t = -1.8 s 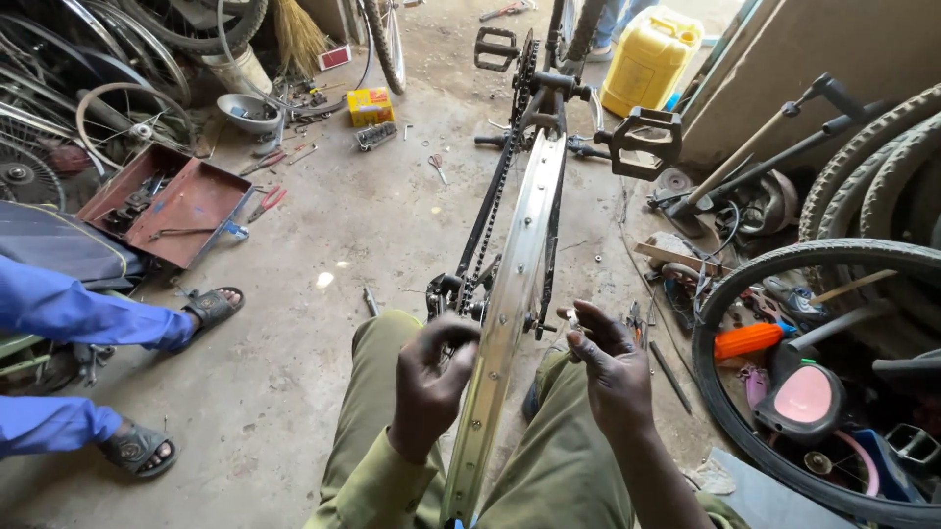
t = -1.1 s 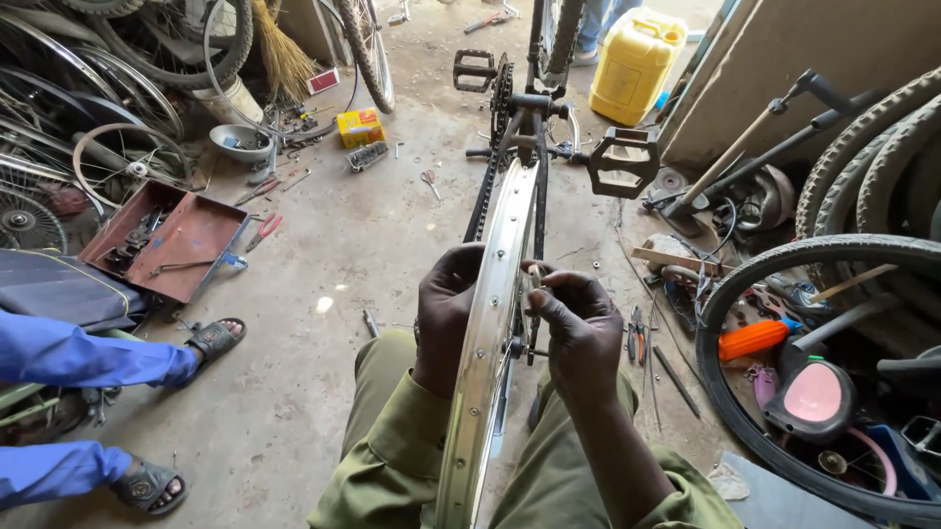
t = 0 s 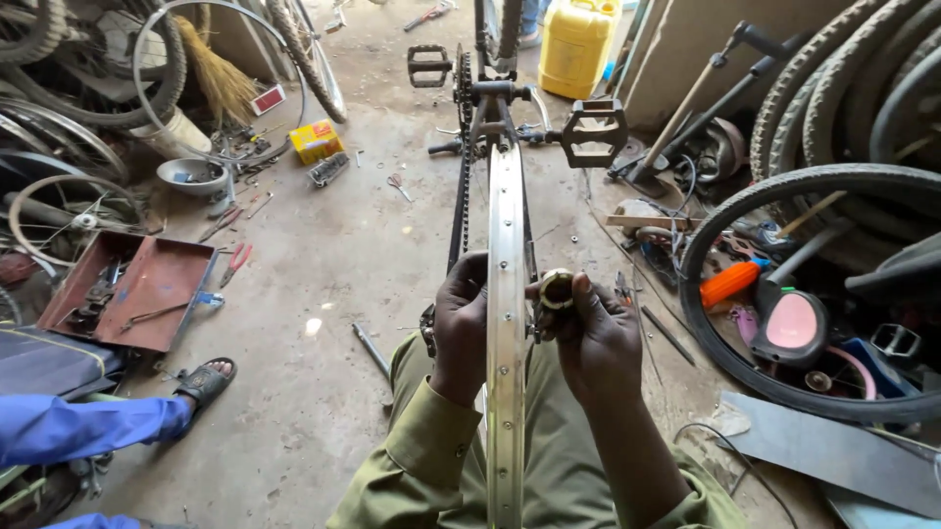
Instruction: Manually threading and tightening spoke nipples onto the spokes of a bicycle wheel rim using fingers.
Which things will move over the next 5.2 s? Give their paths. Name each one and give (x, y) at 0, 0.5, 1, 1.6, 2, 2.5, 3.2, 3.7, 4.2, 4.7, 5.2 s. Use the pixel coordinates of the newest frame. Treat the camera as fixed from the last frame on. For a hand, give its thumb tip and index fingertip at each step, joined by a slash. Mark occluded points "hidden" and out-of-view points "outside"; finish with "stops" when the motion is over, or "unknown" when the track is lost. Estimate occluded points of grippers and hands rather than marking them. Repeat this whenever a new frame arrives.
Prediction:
round metal spoke wrench: (556, 289) (554, 288) (535, 260) (545, 267) hidden hidden hidden hidden hidden hidden (482, 279)
left hand: (494, 270)/(502, 260) (498, 266)/(511, 269) (498, 257)/(506, 255) (497, 263)/(502, 258) (495, 273)/(492, 260) (491, 292)/(490, 281) (492, 265)/(493, 255) (489, 266)/(516, 275) (487, 263)/(514, 262) (474, 260)/(500, 274) (495, 283)/(499, 270)
right hand: (575, 283)/(556, 277) (583, 281)/(560, 262) (557, 273)/(554, 261) (523, 283)/(536, 278) (508, 282)/(516, 277) (493, 282)/(509, 256) (499, 288)/(507, 257) (501, 298)/(506, 263) (491, 290)/(492, 260) (492, 287)/(493, 270) (490, 286)/(497, 278)

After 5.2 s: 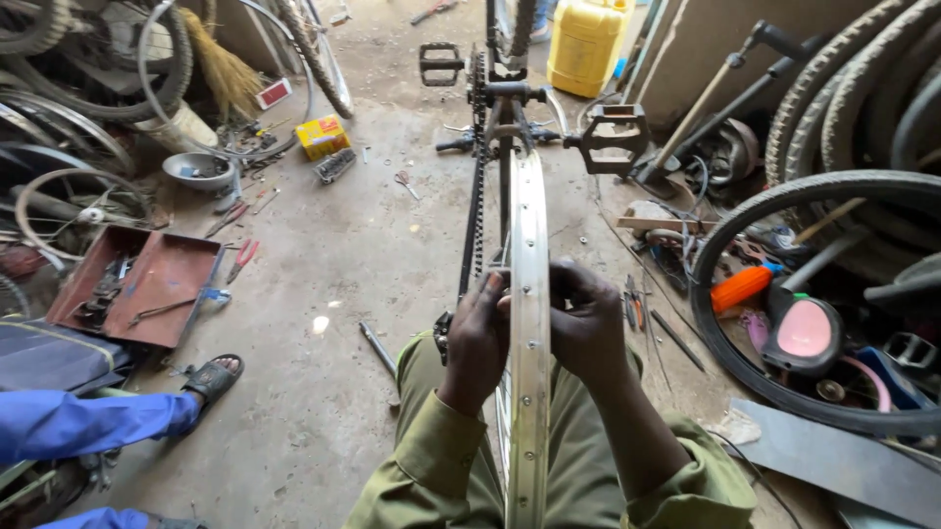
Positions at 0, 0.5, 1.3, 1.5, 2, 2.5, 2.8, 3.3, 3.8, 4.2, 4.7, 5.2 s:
left hand: (517, 296)/(521, 283) (498, 283)/(529, 293) (519, 277)/(543, 287) (512, 283)/(541, 299) (504, 284)/(532, 306) (507, 295)/(532, 310) (507, 289)/(534, 299) (499, 287)/(539, 296) (508, 287)/(536, 298) (521, 281)/(544, 306) (509, 286)/(536, 315) (508, 295)/(538, 311)
right hand: (513, 301)/(521, 294) (515, 295)/(522, 292) (532, 315)/(529, 294) (529, 299)/(530, 289) (523, 302)/(526, 295) (516, 311)/(518, 309) (522, 308)/(529, 305) (522, 302)/(525, 307) (523, 305)/(533, 321) (517, 330)/(535, 339) (520, 334)/(518, 327) (513, 337)/(534, 348)

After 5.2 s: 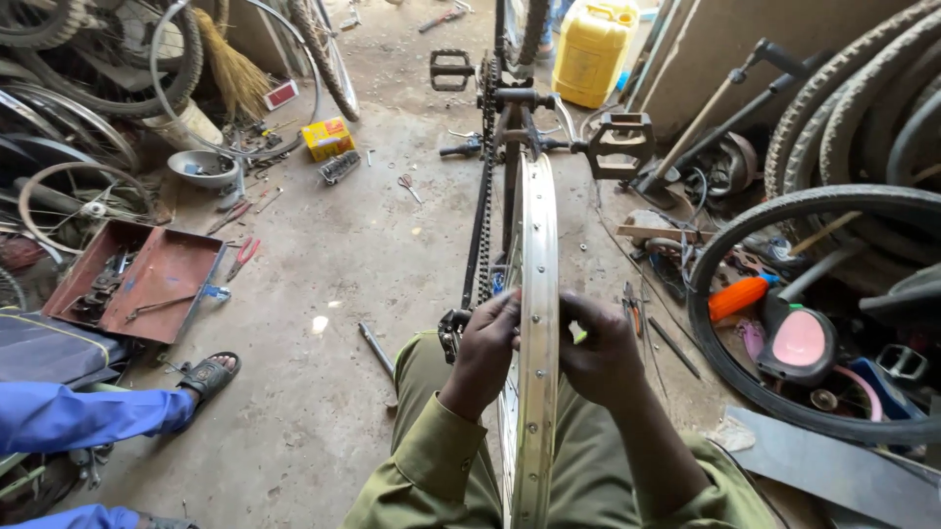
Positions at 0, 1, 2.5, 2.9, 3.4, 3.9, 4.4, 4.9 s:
round metal spoke wrench: hidden hidden (513, 300) (528, 299) (546, 299) (562, 298) hidden hidden
left hand: (514, 287)/(543, 303) (506, 290)/(542, 301) (505, 299)/(530, 303) (519, 298)/(549, 304) (524, 268)/(530, 258) (521, 241)/(524, 218) (532, 244)/(536, 229) (532, 250)/(538, 235)
right hand: (520, 326)/(541, 336) (524, 315)/(551, 337) (516, 307)/(538, 326) (532, 341)/(538, 307) (516, 322)/(529, 326) (565, 304)/(554, 304) (549, 261)/(547, 240) (548, 252)/(544, 236)

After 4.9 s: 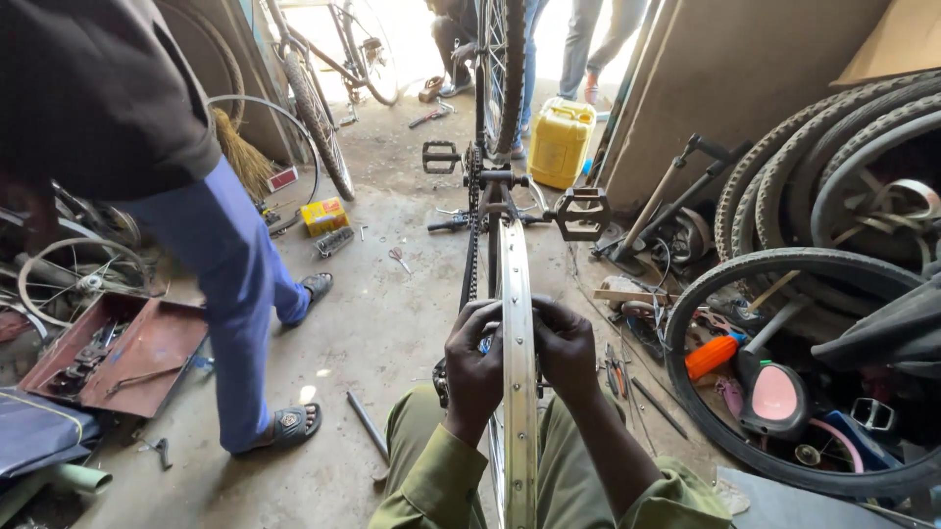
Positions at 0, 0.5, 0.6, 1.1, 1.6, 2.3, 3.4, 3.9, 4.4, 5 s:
round metal spoke wrench: hidden hidden hidden hidden (495, 327) hidden hidden hidden hidden (504, 359)
silver spoked bicycle wheel rim: (519, 375) (510, 370) (512, 368) (520, 394) (521, 391) (516, 380) (519, 382) (517, 384) (520, 386) (527, 395)
left hand: (510, 316)/(515, 303) (502, 305)/(506, 285) (499, 303)/(504, 285) (502, 317)/(506, 303) (487, 329)/(506, 325) (496, 332)/(509, 320) (510, 339)/(510, 328) (506, 338)/(499, 326) (487, 347)/(522, 352) (493, 346)/(503, 341)
right hand: (526, 319)/(522, 306) (513, 307)/(499, 295) (516, 310)/(499, 296) (523, 325)/(514, 309) (514, 336)/(511, 318) (510, 341)/(516, 324) (520, 344)/(517, 335) (514, 359)/(519, 337) (519, 365)/(520, 345) (504, 371)/(513, 352)

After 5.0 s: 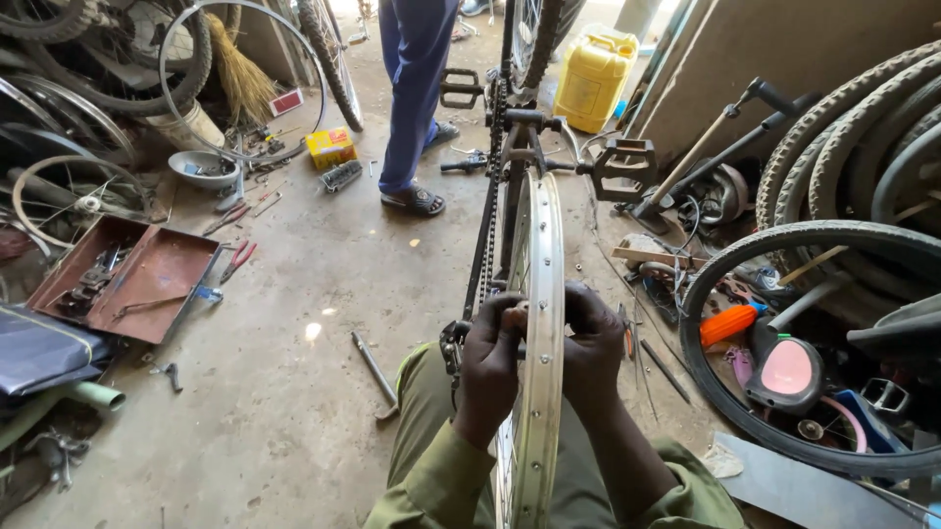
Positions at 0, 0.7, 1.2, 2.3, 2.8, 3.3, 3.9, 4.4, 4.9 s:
round metal spoke wrench: (522, 306) hidden hidden (524, 315) (530, 324) hidden hidden hidden (528, 345)
silver spoked bicycle wheel rim: (544, 347) (542, 347) (538, 360) (545, 353) (551, 363) (547, 363) (542, 374) (535, 362) (544, 370)
left hand: (509, 290)/(520, 285) (523, 299)/(538, 304) (512, 312)/(523, 302) (517, 311)/(534, 304) (524, 324)/(537, 309) (526, 323)/(531, 307) (519, 317)/(522, 309) (506, 304)/(505, 301) (533, 317)/(536, 309)
right hand: (522, 319)/(535, 299) (540, 341)/(541, 312) (537, 335)/(543, 329) (546, 334)/(551, 323) (536, 328)/(545, 332) (544, 351)/(550, 346) (536, 360)/(543, 320) (402, 272)/(454, 276) (304, 271)/(334, 254)

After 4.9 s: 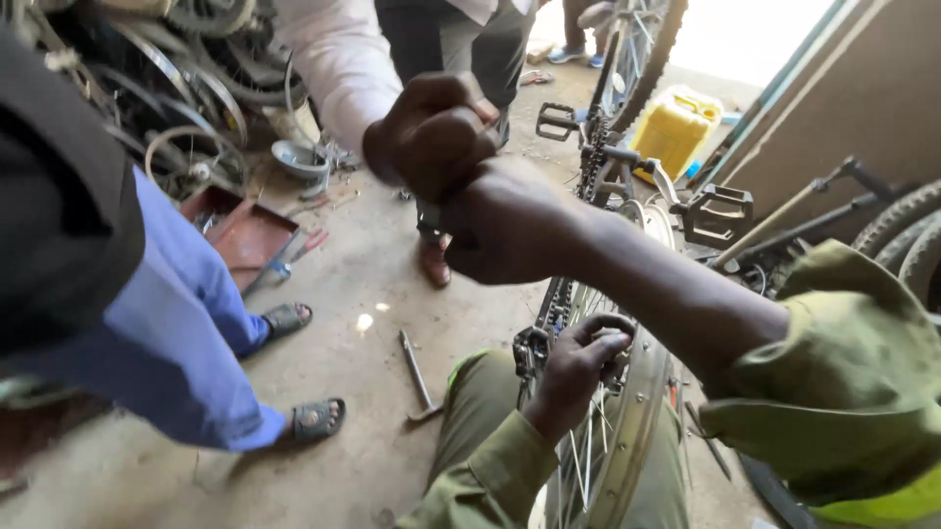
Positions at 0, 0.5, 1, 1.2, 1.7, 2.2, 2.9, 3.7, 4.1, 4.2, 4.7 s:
left hand: (628, 330)/(632, 323) (610, 328)/(624, 316) (626, 323)/(623, 364) (625, 327)/(622, 354) (624, 350)/(638, 339) (630, 342)/(641, 330) (618, 332)/(638, 365) (606, 336)/(628, 358) (619, 331)/(639, 359) (613, 337)/(638, 364) (618, 340)/(642, 345)
right hand: (463, 240)/(489, 230) (495, 245)/(517, 244) (670, 359)/(674, 332) (621, 368)/(633, 341) (622, 354)/(638, 346) (632, 378)/(652, 343) (628, 379)/(648, 356) (610, 367)/(638, 354) (618, 373)/(633, 361) (618, 358)/(637, 359) (633, 351)/(641, 346)

